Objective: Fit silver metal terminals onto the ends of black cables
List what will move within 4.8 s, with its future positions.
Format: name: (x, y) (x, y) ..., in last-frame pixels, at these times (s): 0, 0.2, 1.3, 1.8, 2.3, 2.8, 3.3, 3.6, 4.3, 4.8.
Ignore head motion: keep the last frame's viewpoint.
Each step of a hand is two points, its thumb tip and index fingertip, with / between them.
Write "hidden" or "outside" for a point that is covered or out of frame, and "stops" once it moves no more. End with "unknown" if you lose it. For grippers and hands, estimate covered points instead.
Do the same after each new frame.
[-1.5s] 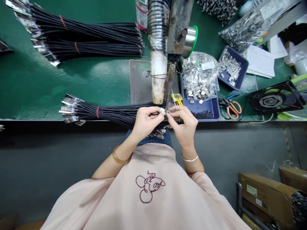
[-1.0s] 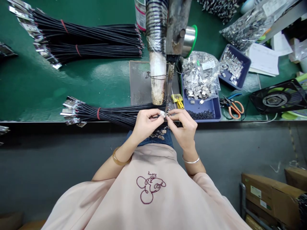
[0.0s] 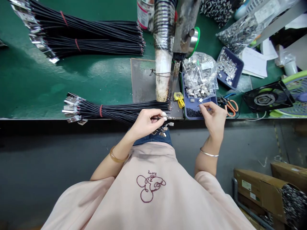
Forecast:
right hand: (199, 105)/(198, 108) (199, 104)/(199, 106) (170, 112)/(169, 118) (177, 111)/(175, 116) (192, 109)/(192, 110) (191, 108)/(192, 109) (193, 109)/(191, 109) (196, 107)/(196, 109) (175, 116)/(173, 115) (173, 117)/(172, 116)

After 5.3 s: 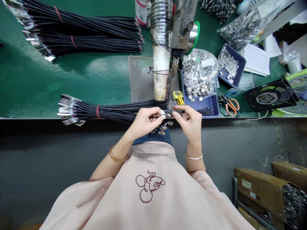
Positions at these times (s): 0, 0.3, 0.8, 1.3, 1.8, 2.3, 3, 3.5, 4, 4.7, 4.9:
bundle of black cables with red band: (112, 112) (112, 112) (112, 112) (112, 112) (112, 112) (112, 113) (110, 103) stops
left hand: (164, 117)/(162, 120) (164, 116)/(162, 120) (165, 114)/(165, 116) (165, 112)/(165, 114) (166, 112)/(165, 115) (156, 109)/(155, 109) (153, 102)/(148, 98) (153, 107)/(151, 105) (161, 115)/(161, 115) (166, 117)/(165, 119) (167, 118)/(166, 121)
right hand: (172, 112)/(171, 110) (171, 114)/(167, 113) (180, 113)/(180, 114) (172, 112)/(172, 116) (172, 114)/(172, 117) (173, 117)/(173, 120) (198, 121)/(197, 121) (196, 102)/(198, 104) (192, 102)/(194, 104) (175, 119)/(174, 119) (175, 118)/(174, 118)

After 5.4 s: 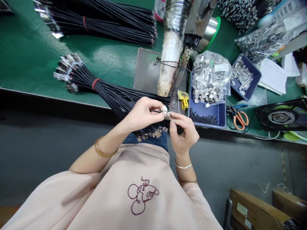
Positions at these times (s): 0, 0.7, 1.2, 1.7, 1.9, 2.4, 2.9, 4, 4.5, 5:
silver metal terminal: (168, 114) (171, 110) (170, 108) (171, 110) (170, 110) (170, 109) (171, 110) (170, 110) (170, 109) (171, 113)
left hand: (164, 116)/(164, 119) (167, 109)/(164, 115) (166, 110)/(164, 115) (166, 113)/(166, 118) (166, 112)/(165, 117) (167, 110)/(167, 113) (165, 113)/(165, 116) (166, 112)/(165, 116) (166, 110)/(166, 115) (166, 115)/(167, 117)
right hand: (173, 122)/(173, 121) (173, 118)/(172, 121) (171, 116)/(170, 120) (174, 115)/(172, 116) (173, 115)/(171, 117) (173, 115)/(171, 118) (173, 115)/(172, 117) (172, 114)/(171, 117) (173, 113)/(171, 116) (173, 116)/(171, 118)

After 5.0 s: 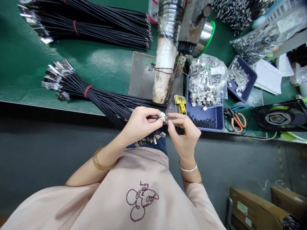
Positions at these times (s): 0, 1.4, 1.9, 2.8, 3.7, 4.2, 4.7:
black cable: (152, 118) (147, 123) (153, 124) (152, 121) (152, 117) (152, 116) (148, 128)
silver metal terminal: (167, 119) (164, 125) (167, 121) (165, 121) (167, 117) (167, 118) (163, 133)
left hand: (162, 121)/(164, 123) (157, 126)/(157, 128) (159, 124)/(159, 128) (160, 123)/(158, 125) (163, 117)/(162, 122) (162, 118)/(161, 122) (160, 127)/(158, 132)
right hand: (170, 122)/(168, 124) (181, 124)/(180, 127) (193, 113)/(195, 116) (167, 120)/(165, 126) (170, 120)/(170, 123) (170, 121)/(169, 125) (216, 126)/(222, 123)

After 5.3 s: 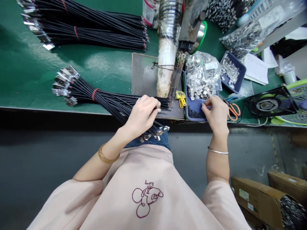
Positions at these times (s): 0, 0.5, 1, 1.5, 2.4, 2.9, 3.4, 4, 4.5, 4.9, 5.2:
black cable: hidden (158, 114) (156, 115) (156, 115) (157, 114) (157, 112) (158, 110) (158, 109) (157, 111) (158, 109) (157, 108)
silver metal terminal: hidden (178, 111) (170, 113) (172, 111) (171, 113) (173, 111) (172, 107) (172, 107) (172, 109) (172, 108) (172, 106)
left hand: (159, 109)/(159, 112) (165, 115)/(166, 118) (168, 117)/(168, 118) (167, 118)/(164, 119) (168, 115)/(169, 119) (169, 113)/(170, 117) (168, 110)/(168, 114) (169, 108)/(168, 112) (168, 111)/(169, 115) (168, 109)/(169, 113) (168, 108)/(169, 112)
right hand: (205, 105)/(206, 107) (181, 115)/(180, 116) (172, 115)/(170, 116) (175, 115)/(173, 116) (174, 117)/(172, 117) (177, 118)/(177, 116) (174, 115)/(172, 118) (172, 115)/(171, 119) (176, 113)/(174, 114) stops

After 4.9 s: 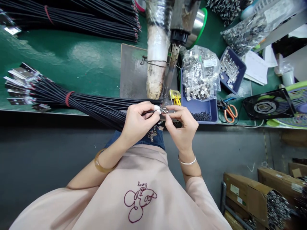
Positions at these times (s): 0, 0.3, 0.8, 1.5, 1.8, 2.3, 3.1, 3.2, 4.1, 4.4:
black cable: (147, 112) (147, 111) (148, 113) (148, 113) (147, 114) (147, 113) (141, 123) (141, 121) (146, 119) (145, 118)
silver metal terminal: (164, 111) (163, 109) (164, 112) (164, 113) (163, 112) (162, 114) (162, 123) (162, 120) (163, 117) (165, 119)
left hand: (159, 112)/(160, 116) (159, 111)/(160, 115) (159, 114)/(162, 116) (159, 114)/(160, 116) (160, 115)/(160, 116) (159, 113)/(159, 115) (153, 127)/(155, 130) (153, 125)/(155, 130) (157, 123)/(157, 123) (159, 121)/(156, 126)
right hand: (167, 115)/(166, 119) (167, 115)/(166, 118) (168, 116)/(166, 119) (167, 118)/(165, 121) (166, 116)/(165, 120) (165, 116)/(163, 120) (170, 119)/(170, 119) (169, 123)/(170, 121) (188, 109)/(188, 110) (185, 107)/(187, 108)

